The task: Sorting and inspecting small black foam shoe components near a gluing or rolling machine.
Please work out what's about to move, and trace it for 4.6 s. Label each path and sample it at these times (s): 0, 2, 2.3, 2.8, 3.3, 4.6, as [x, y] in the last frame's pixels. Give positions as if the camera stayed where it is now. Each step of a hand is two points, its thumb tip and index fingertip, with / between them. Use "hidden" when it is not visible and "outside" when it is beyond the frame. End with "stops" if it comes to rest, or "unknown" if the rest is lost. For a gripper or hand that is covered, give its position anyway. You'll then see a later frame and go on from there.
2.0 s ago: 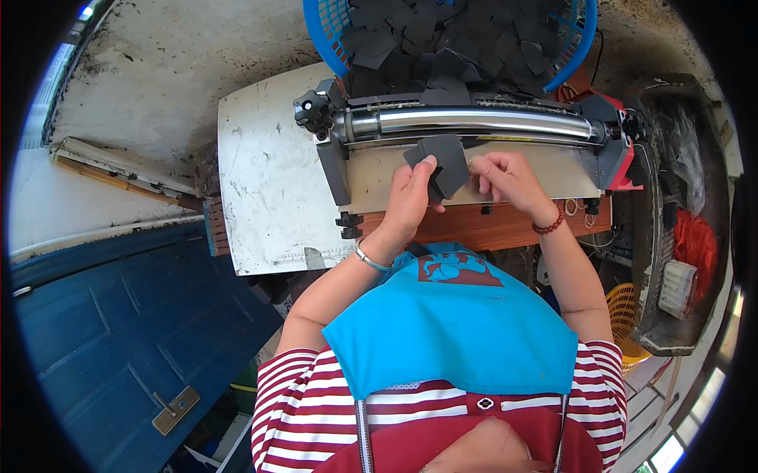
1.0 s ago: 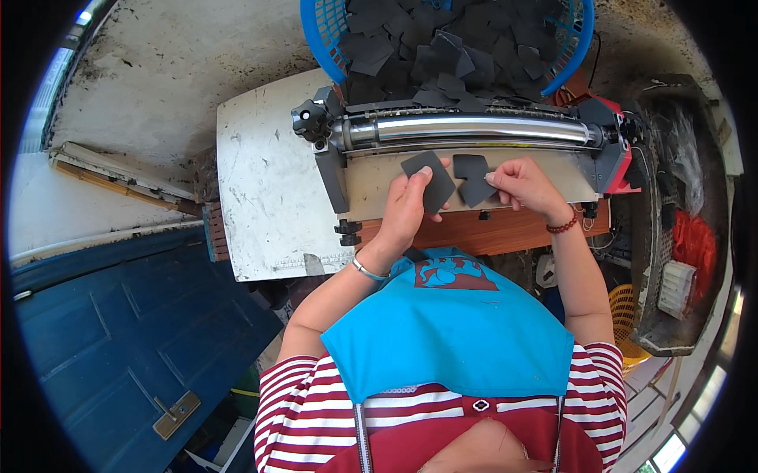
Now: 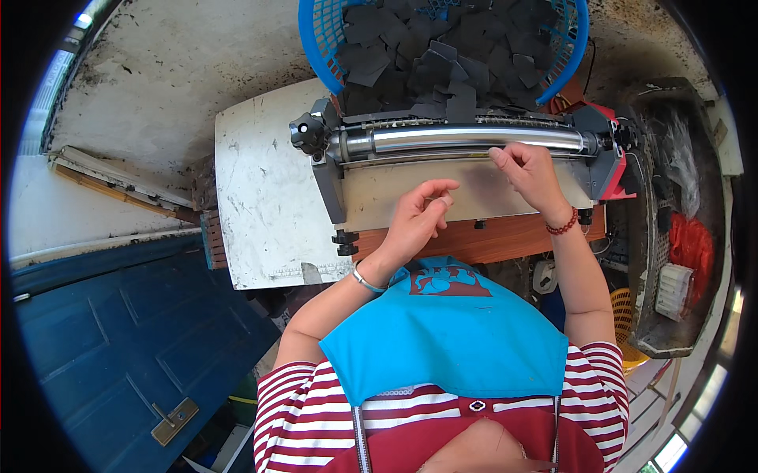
loose heap of black foam pieces: [445, 54] [447, 56] [443, 52] [433, 38] [430, 51] [435, 53]
left hand: [447, 200]/[455, 187] [445, 213]/[458, 204] stops
right hand: [493, 154]/[500, 165] [442, 88]/[436, 75] [430, 39]/[431, 26] outside outside [431, 92]/[437, 89]

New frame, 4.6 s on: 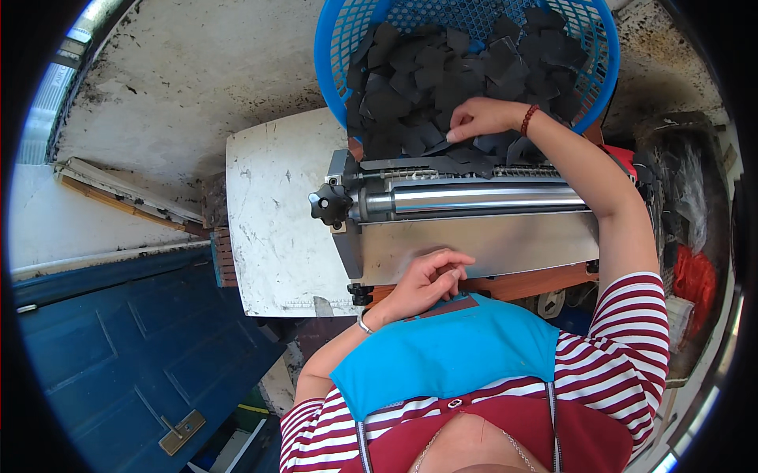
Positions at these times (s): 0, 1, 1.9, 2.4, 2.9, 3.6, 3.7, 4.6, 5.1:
thick stack of black foam pieces: hidden hidden hidden hidden [638, 217] [644, 282] [629, 296] [605, 303] [599, 327]
white rubber band: hidden hidden hidden hidden [646, 212] [651, 281] [633, 297] [609, 313] [615, 340]
loose heap of black foam pieces: [456, 92] [460, 89] [469, 82] stops
left hand: [454, 274]/[471, 263] [454, 274]/[468, 263] [449, 273]/[463, 261] [445, 269]/[456, 257] [523, 302]/[532, 293] [614, 283]/[609, 266] [620, 287]/[616, 280] [608, 325]/[606, 291] [596, 349]/[604, 315]
right hand: [451, 136]/[456, 129] [511, 145]/[498, 127] [559, 58]/[552, 51] [642, 132]/[639, 117] [653, 240]/[662, 226] [632, 304]/[659, 272] [621, 319]/[650, 286] [615, 317]/[621, 316] [618, 350]/[619, 347]

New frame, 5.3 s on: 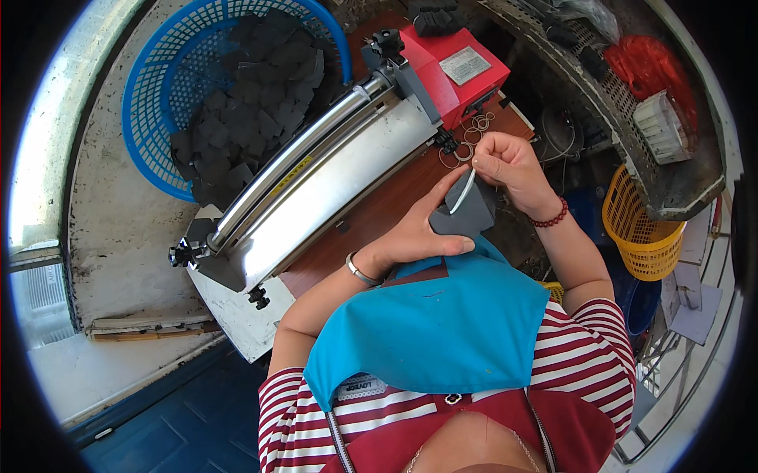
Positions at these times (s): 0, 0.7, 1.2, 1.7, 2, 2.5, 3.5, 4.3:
thick stack of black foam pieces: [464, 208] [405, 210] [384, 209] [382, 217] [381, 216] [381, 213] [386, 223] [305, 243]
white rubber band: [464, 190] [478, 135] hidden hidden hidden hidden hidden hidden
left hand: [466, 250]/[467, 173] [416, 222]/[408, 209] [391, 211]/[394, 213] [378, 220]/[379, 220] [378, 222]/[379, 221] [380, 220]/[381, 217] [381, 227]/[378, 219] [299, 238]/[316, 227]
right hand: [475, 164]/[482, 169] [474, 145]/[478, 137] [400, 224]/[397, 200] [396, 231]/[394, 211] [389, 228]/[394, 210] [392, 225]/[395, 209] [400, 221]/[394, 220] [321, 232]/[318, 239]

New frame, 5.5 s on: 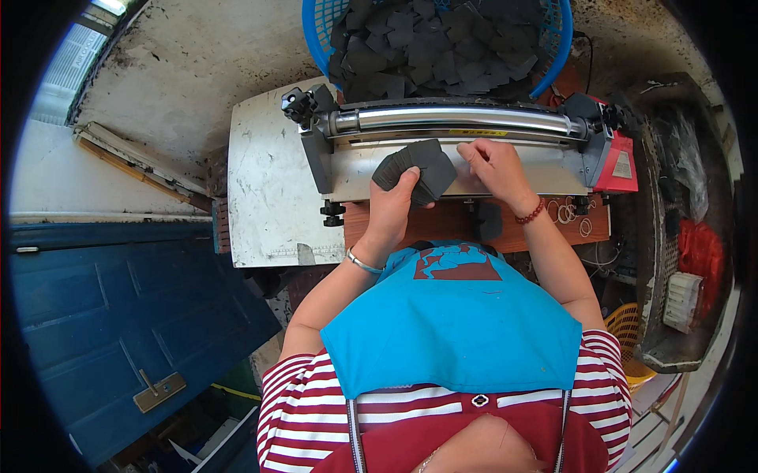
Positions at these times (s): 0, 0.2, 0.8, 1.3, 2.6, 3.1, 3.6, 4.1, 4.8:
left hand: [416, 167]/[425, 161] [415, 165]/[422, 156] [414, 162]/[421, 152] [411, 162]/[420, 153] [408, 157]/[420, 148] [416, 159]/[423, 149] [418, 158]/[423, 149] [406, 157]/[410, 147] [424, 154]/[432, 151]
right hand: [461, 151]/[468, 161] [450, 167]/[453, 172] [449, 156]/[457, 171] [453, 164]/[463, 185] [447, 163]/[456, 180] [458, 146]/[469, 168] [462, 161]/[475, 182] [467, 159]/[479, 179] [455, 152]/[467, 172]

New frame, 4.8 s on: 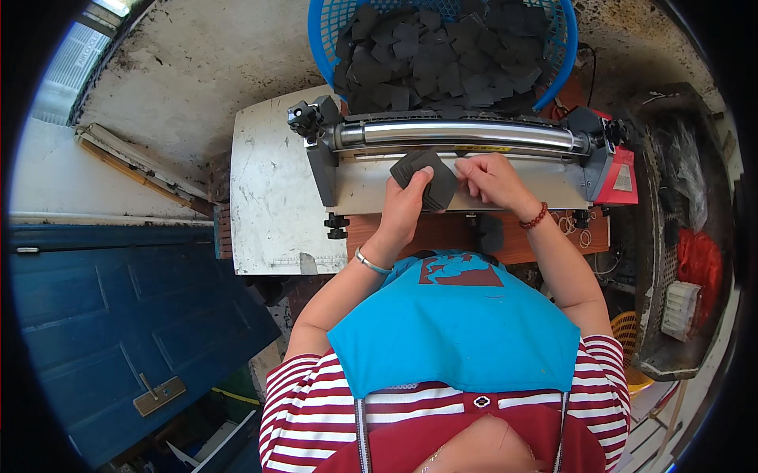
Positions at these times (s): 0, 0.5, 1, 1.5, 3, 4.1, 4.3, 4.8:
thick stack of black foam pieces: [426, 177] [424, 175] [425, 175] [427, 175] [441, 179] stops
right hand: [458, 167]/[470, 187] [464, 175]/[472, 195] [453, 175]/[465, 197] [459, 168]/[470, 189] [459, 181]/[461, 193] [472, 157]/[482, 180] [463, 172]/[470, 193] [467, 166]/[480, 188]

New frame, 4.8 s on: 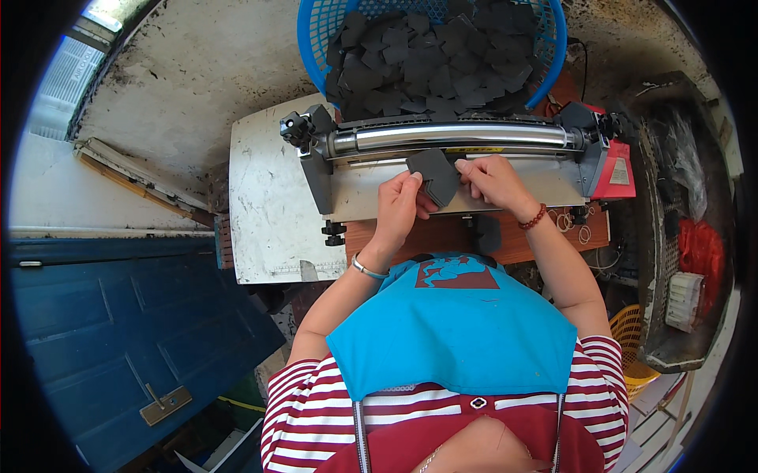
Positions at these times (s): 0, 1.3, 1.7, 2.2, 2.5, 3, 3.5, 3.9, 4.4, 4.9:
thick stack of black foam pieces: [435, 176] [426, 180] [436, 179] [456, 169] [452, 166] hidden hidden hidden hidden hidden
stack of black foam pieces: [488, 233] [488, 233] [488, 233] [488, 233] [488, 233] [488, 233] [488, 237] [486, 236] [495, 250] [516, 242]
left hand: [415, 175]/[430, 184] [408, 182]/[424, 191] [418, 180]/[432, 194] [434, 210]/[450, 209] [451, 240]/[463, 241] [465, 254]/[465, 237] [474, 254]/[469, 242] [474, 257]/[466, 246] [479, 246]/[478, 245] [494, 227]/[487, 227]
right hand: [461, 168]/[474, 189] [464, 179]/[477, 198] [457, 173]/[468, 195] [473, 167]/[481, 185] [469, 162]/[476, 180] [505, 233]/[509, 230] [488, 241]/[494, 238] [484, 241]/[492, 234] [496, 252]/[495, 243] [511, 239]/[501, 233]

